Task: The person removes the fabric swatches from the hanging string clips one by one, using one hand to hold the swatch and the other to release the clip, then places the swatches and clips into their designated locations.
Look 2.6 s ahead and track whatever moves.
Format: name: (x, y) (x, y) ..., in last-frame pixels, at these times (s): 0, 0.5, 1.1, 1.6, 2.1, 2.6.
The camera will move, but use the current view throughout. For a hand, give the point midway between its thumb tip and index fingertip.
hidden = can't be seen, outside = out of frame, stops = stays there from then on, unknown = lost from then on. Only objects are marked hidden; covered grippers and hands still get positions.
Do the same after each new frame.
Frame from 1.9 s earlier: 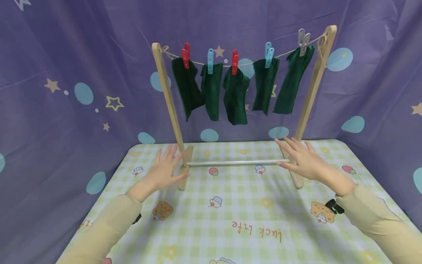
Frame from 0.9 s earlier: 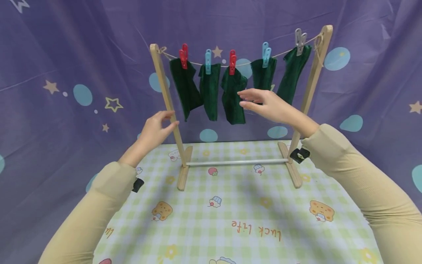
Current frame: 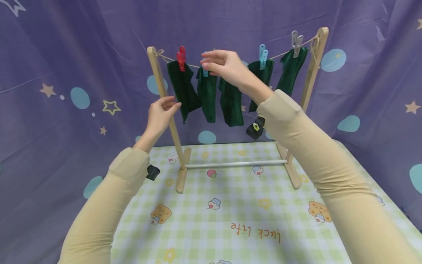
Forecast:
dark green fabric swatch: (184, 90) (184, 90) (184, 94) (185, 100) (182, 97) (180, 95)
red clothespin: (181, 59) (181, 59) (182, 62) (183, 66) (186, 60) (189, 54)
left hand: (173, 100) (174, 99) (170, 102) (170, 104) (166, 99) (162, 95)
right hand: (198, 60) (187, 56) (178, 54) (176, 58) (181, 55) (187, 46)

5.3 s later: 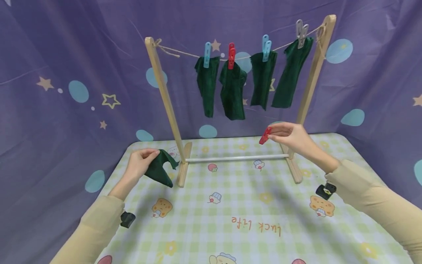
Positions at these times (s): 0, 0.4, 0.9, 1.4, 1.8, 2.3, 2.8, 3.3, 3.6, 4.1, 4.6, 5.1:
dark green fabric swatch: (159, 166) (157, 175) (159, 176) (159, 179) (155, 185) (149, 193) (146, 200) (143, 203) stops
red clothespin: (266, 136) (271, 157) (277, 165) (278, 167) (278, 169) (276, 171) (277, 172) stops
left hand: (154, 151) (151, 158) (151, 161) (151, 165) (148, 172) (140, 182) (135, 193) (131, 197) (131, 197) (139, 179) (156, 150) (172, 134)
right hand: (264, 132) (270, 152) (275, 162) (277, 165) (278, 166) (278, 170) (278, 172) (278, 173) (278, 173) (275, 161) (263, 139) (256, 122)

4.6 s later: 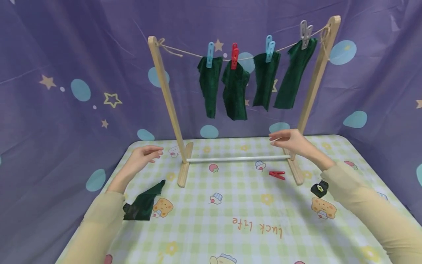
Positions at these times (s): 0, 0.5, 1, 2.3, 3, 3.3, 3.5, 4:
left hand: (158, 150) (174, 134) (184, 112) (197, 79) (199, 82) (198, 86) (197, 90) (194, 91)
right hand: (265, 140) (258, 123) (246, 103) (220, 49) (211, 43) (210, 43) (210, 44) (206, 44)

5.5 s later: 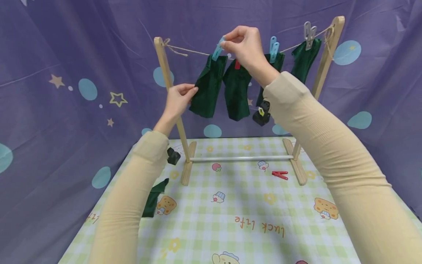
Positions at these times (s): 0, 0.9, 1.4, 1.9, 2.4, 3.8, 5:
dark green fabric swatch: (208, 87) (196, 114) (194, 128) (191, 142) (187, 158) (174, 189) (171, 200)
light blue clothespin: (218, 49) (226, 53) (238, 91) (257, 116) (265, 140) (279, 180) (279, 188)
left hand: (192, 87) (187, 100) (186, 115) (183, 128) (180, 144) (168, 176) (159, 194)
right hand: (218, 42) (226, 46) (236, 84) (256, 110) (265, 136) (281, 178) (282, 186)

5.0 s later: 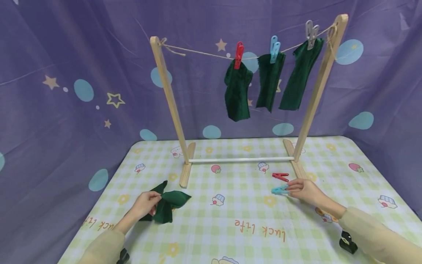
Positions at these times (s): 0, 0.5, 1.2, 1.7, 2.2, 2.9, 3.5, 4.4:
left hand: (157, 197) (156, 198) (162, 184) (175, 165) (187, 149) (201, 125) (211, 108) (218, 95)
right hand: (283, 189) (283, 189) (281, 175) (276, 146) (272, 127) (263, 99) (256, 74) (244, 50)

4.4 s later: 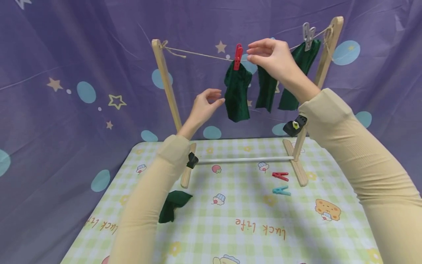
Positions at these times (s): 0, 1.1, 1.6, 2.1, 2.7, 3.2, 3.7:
dark green fabric swatch: (237, 92) (237, 92) (238, 92) (236, 93) (233, 91) (230, 89) (220, 111)
red clothespin: (238, 57) (238, 57) (238, 58) (238, 59) (238, 55) (240, 50) (243, 43)
right hand: (243, 52) (237, 48) (234, 49) (234, 50) (235, 48) (237, 43) (242, 36)

